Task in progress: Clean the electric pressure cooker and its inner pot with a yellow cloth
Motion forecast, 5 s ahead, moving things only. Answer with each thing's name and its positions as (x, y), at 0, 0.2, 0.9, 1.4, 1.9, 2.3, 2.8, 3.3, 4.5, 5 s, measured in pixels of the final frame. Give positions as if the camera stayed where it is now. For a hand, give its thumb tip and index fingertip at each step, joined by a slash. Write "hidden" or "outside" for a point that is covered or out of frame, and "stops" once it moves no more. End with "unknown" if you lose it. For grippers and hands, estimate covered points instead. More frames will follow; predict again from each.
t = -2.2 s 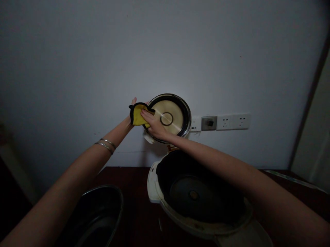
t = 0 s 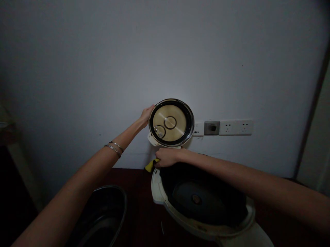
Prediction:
yellow cloth with black trim: (151, 165) (149, 168) (145, 178) (144, 181) (145, 178) (147, 175) (144, 178) (149, 162) (150, 197) (146, 199)
right hand: (156, 168)/(160, 163) (154, 170)/(157, 167) (148, 178)/(154, 172) (148, 178)/(154, 172) (149, 178)/(156, 172) (150, 177)/(157, 173) (147, 178)/(153, 173) (151, 163)/(158, 162) (157, 204)/(161, 202) (156, 202)/(161, 203)

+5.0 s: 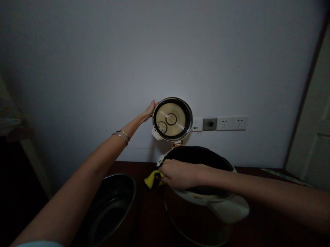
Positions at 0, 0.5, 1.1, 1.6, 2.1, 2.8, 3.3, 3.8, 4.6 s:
yellow cloth with black trim: (154, 178) (176, 141) (223, 166) (225, 216) (229, 216) (249, 213) (216, 201) (156, 150) (152, 164)
right hand: (161, 180)/(165, 182) (174, 137)/(172, 143) (221, 166)/(220, 176) (250, 238)/(218, 220) (257, 235)/(219, 213) (287, 240)/(250, 213) (238, 214)/(209, 199) (165, 149)/(162, 148) (160, 163)/(159, 162)

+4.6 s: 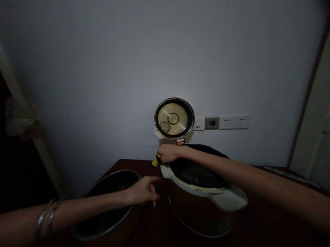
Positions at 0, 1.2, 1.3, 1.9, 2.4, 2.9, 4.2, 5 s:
yellow cloth with black trim: (156, 161) (185, 196) (188, 198) (223, 209) (250, 165) (244, 176) (285, 176) (269, 217)
right hand: (163, 159)/(163, 158) (184, 210)/(178, 194) (187, 213)/(180, 196) (238, 221)/(216, 204) (268, 179)/(245, 157) (268, 199)/(235, 175) (290, 172)/(267, 159) (319, 222)/(287, 206)

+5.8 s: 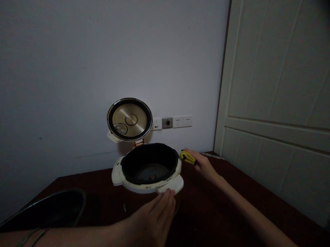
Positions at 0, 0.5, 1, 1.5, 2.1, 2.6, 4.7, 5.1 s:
yellow cloth with black trim: (188, 157) (185, 160) (185, 166) (189, 176) (172, 131) (136, 149) (204, 225) hidden
left hand: (170, 223)/(178, 205) (168, 222)/(176, 205) (172, 225)/(177, 207) (180, 227)/(184, 205) (129, 119)/(131, 116) (113, 160)/(117, 153) (123, 118)/(125, 111) (116, 107)/(117, 103)
right hand: (194, 163)/(186, 152) (191, 167)/(179, 158) (190, 172)/(179, 165) (200, 181)/(181, 172) (176, 135)/(171, 129) (142, 145)/(134, 147) (215, 234)/(207, 232) unknown

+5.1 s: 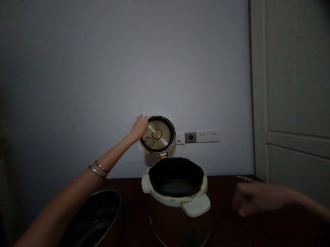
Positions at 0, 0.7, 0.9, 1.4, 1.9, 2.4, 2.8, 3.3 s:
hinged pressure cooker lid: (157, 134) (157, 135) (158, 135) (163, 135) (170, 143) (176, 160) (175, 167) (176, 172)
left hand: (147, 124)/(148, 121) (142, 133)/(142, 132) (143, 133)/(144, 133) (144, 135)/(145, 129) (148, 153)/(153, 143) (151, 175)/(159, 159) (152, 184)/(156, 151) (152, 186)/(153, 151)

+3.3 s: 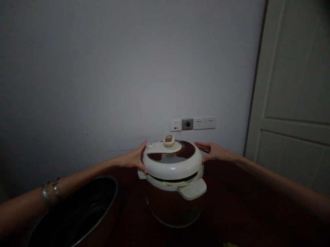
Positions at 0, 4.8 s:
hinged pressure cooker lid: (172, 158) (184, 164)
electric pressure cooker body: (173, 193) (185, 199)
left hand: (148, 172)/(148, 138) (172, 201)/(180, 190)
right hand: (203, 162)/(193, 142) (218, 151)/(214, 161)

